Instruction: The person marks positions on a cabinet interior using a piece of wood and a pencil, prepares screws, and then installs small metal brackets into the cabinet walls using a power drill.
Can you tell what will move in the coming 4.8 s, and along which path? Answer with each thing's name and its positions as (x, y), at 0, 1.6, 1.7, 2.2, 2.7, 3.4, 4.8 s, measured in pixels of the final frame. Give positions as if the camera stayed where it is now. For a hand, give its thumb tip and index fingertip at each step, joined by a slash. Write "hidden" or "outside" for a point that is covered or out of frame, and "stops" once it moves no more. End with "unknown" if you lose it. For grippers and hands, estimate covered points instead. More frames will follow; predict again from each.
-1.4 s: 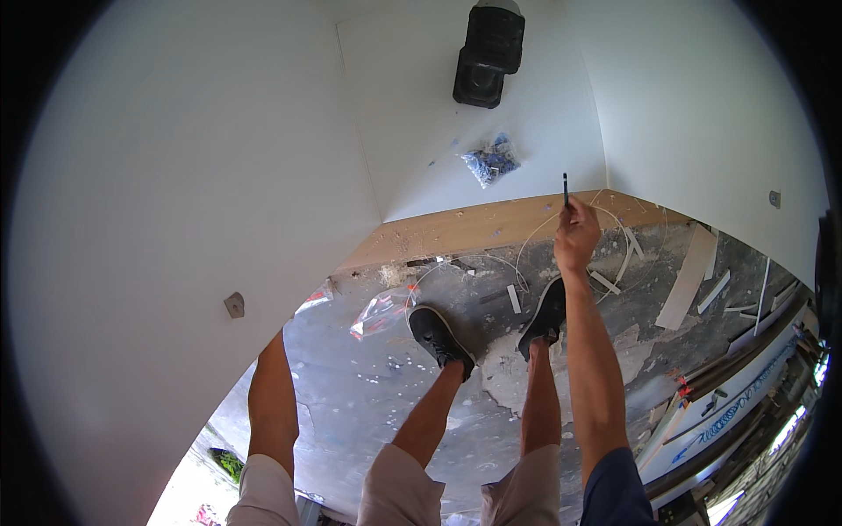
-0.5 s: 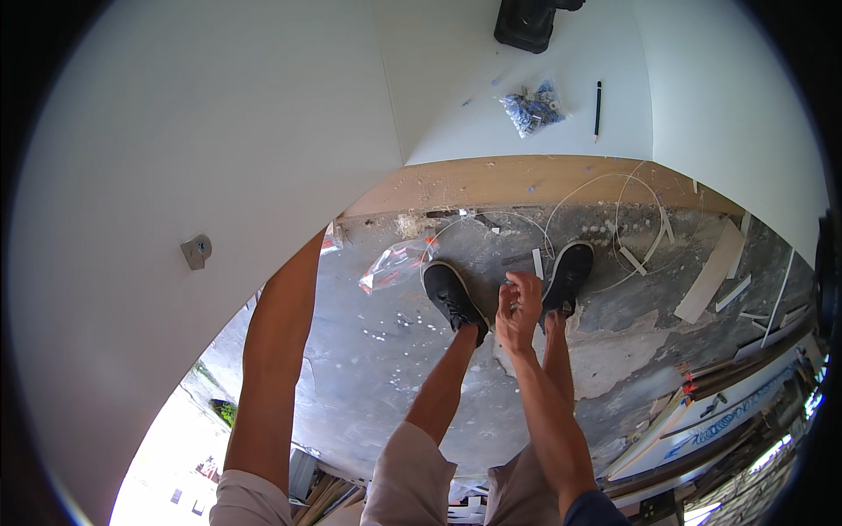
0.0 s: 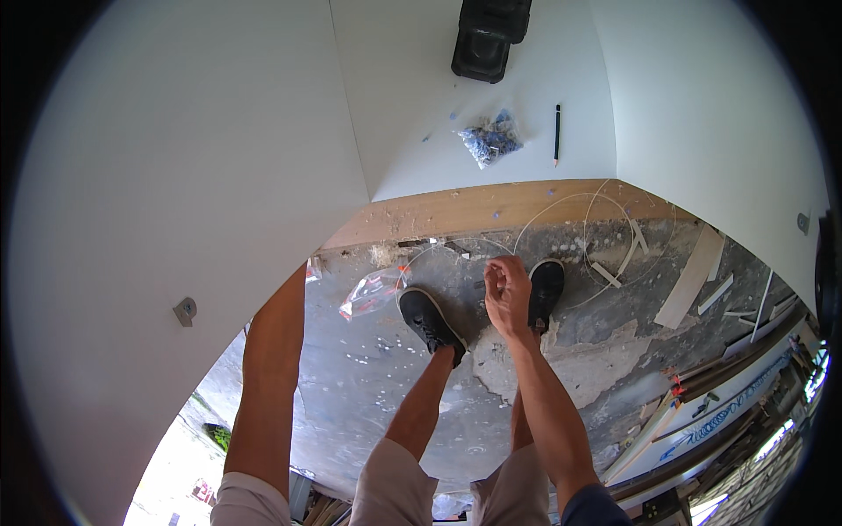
left hand: (287, 209)/(284, 206) (300, 228)/(296, 220) (331, 251)/(329, 243) (402, 189)/(404, 183) (416, 157)/(416, 156) (308, 223)/(308, 223) (303, 199)/(294, 194)
right hand: (488, 269)/(491, 262) (505, 164)/(503, 159) (516, 173)/(515, 170) (485, 223)/(482, 223) (532, 270)/(530, 269) (510, 264)/(510, 261) (501, 231)/(500, 227)

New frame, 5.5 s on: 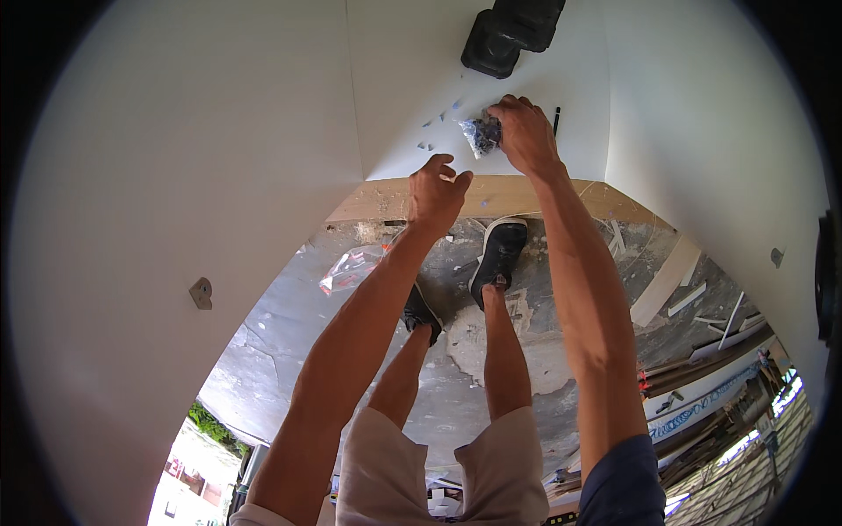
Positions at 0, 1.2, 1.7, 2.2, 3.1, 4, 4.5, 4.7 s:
small clear bag of hardware: (482, 133) (494, 131) (494, 111) stops
small metal bracket: hidden hidden (528, 102) (549, 109) (565, 137) (543, 131) stops
left hand: (469, 177)/(451, 160) (483, 136)/(482, 126) (459, 116)/(463, 107) (490, 115)/(490, 109) (558, 147)/(557, 149) (527, 136)/(527, 137) (528, 130)/(528, 134) (534, 128)/(531, 130)
right hand: (508, 124)/(495, 110) (501, 132)/(497, 123) (522, 113)/(517, 106) (546, 119)/(538, 111) (558, 146)/(556, 139) (543, 137)/(540, 133) stops

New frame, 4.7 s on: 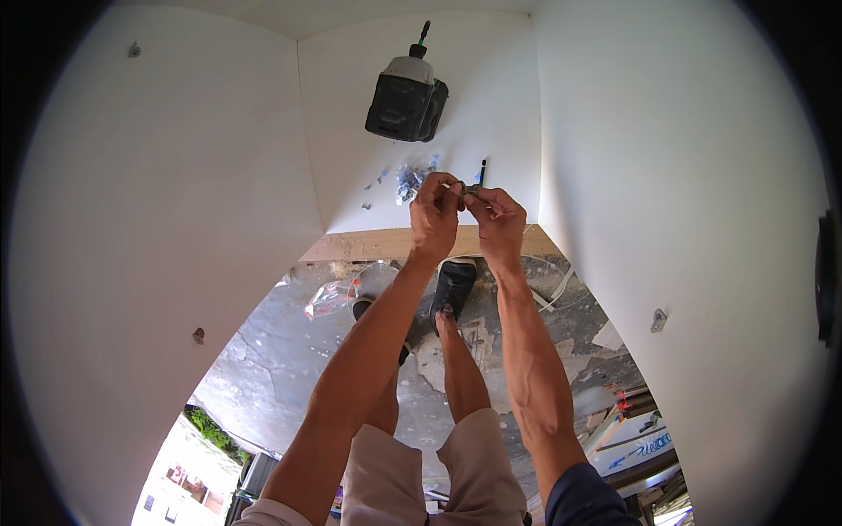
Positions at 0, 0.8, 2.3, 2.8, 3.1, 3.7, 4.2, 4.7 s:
small metal bracket: (464, 188) (449, 180) hidden (358, 206) (357, 245) (354, 265) (361, 287) (336, 332)
left hand: (458, 185)/(457, 186) (448, 179)/(447, 178) (374, 205)/(388, 213) (352, 198)/(359, 204) (345, 236)/(351, 246) (344, 260)/(350, 271) (357, 295)/(357, 295) (335, 336)/(333, 324)
right hand: (466, 197)/(466, 193) (474, 182)/(482, 187) (391, 220)/(381, 208) (385, 199)/(390, 198) (380, 188)/(376, 183) (460, 138)/(463, 133) (452, 18)/(446, 18) (452, 22)/(443, 26)

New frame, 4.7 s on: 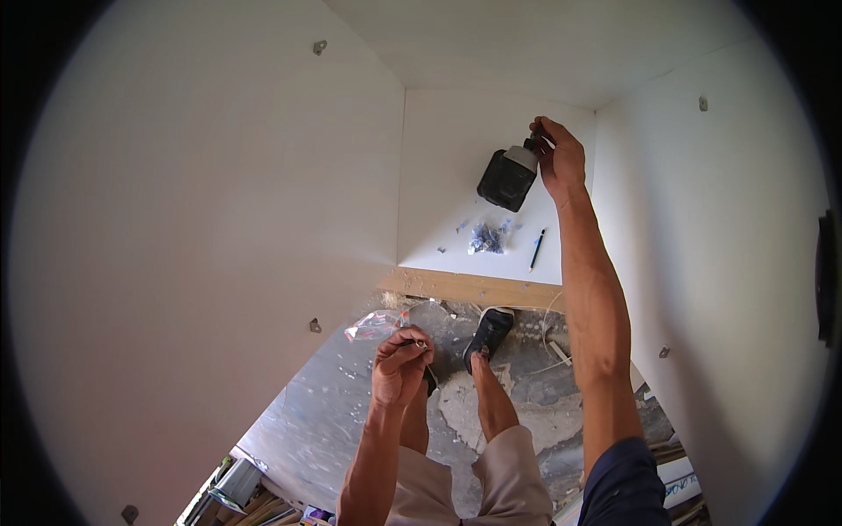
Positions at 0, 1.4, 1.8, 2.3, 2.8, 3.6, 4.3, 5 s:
black cordless drill: (508, 178) (541, 186) outside hidden hidden hidden hidden hidden
small metal bracket: (421, 343) (252, 462) hidden hidden hidden hidden hidden hidden
left hand: (418, 347)/(421, 336) (242, 467)/(241, 448) unknown
right hand: (547, 120)/(538, 120) (517, 214)/(533, 174) outside unknown

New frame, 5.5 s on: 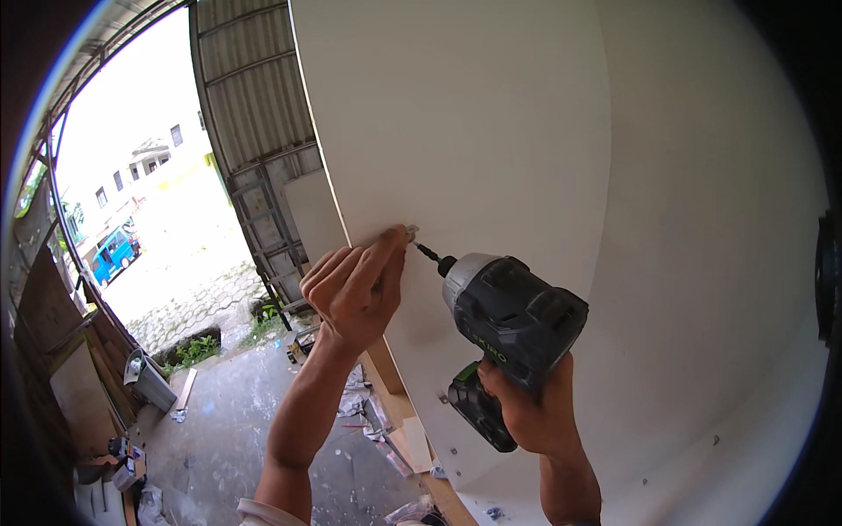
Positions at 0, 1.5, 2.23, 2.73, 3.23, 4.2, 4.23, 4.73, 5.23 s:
black cordless drill: (510, 326) (510, 323) (512, 321) (511, 320) (499, 317) (504, 313) (503, 312) (557, 405) (567, 497)
left hand: (396, 240)/(395, 227) (402, 244)/(403, 230) (399, 244)/(401, 227) (398, 247)/(403, 231) (403, 245)/(406, 229) (400, 245)/(404, 227) (400, 244)/(403, 227) (346, 337)/(355, 332) (440, 456)/(457, 446)
right hand: (485, 371)/(486, 352) (485, 365)/(486, 360) (487, 366)/(491, 341) (488, 359)/(491, 352) (483, 364)/(489, 324) (490, 358)/(493, 329) (488, 357)/(492, 331) (520, 423)/(532, 398) (541, 503)/(549, 496)

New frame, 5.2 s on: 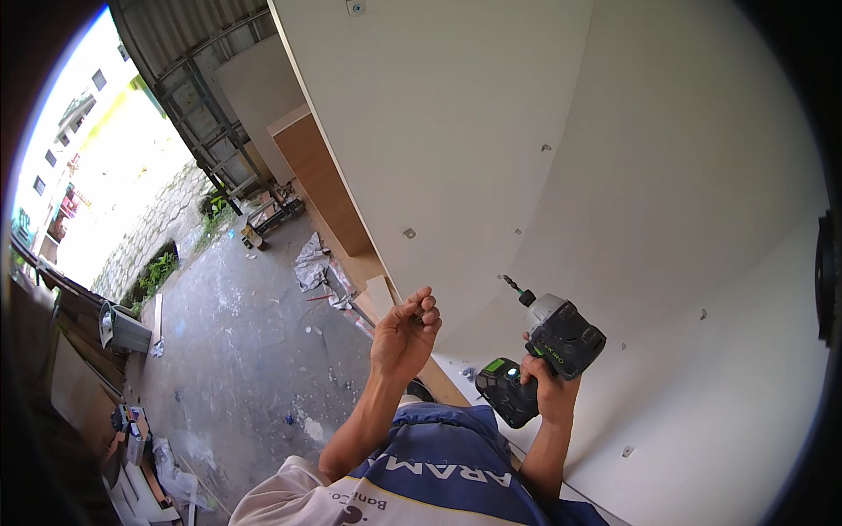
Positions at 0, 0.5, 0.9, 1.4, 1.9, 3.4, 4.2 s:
black cordless drill: (553, 350) (523, 397) (474, 445) (452, 463) (460, 453) (528, 407) (598, 338)
left hand: (405, 305)/(423, 292) (450, 337)/(452, 345) (440, 368)/(436, 369) (439, 367)/(431, 369) (457, 359)/(456, 364) (484, 348)/(485, 351) (534, 253)/(555, 246)
right hand: (524, 357)/(532, 348) (505, 394)/(508, 392) (460, 437)/(464, 437) (442, 452)/(449, 456) (449, 443)/(453, 444) (498, 419)/(502, 408) (558, 318)/(579, 305)

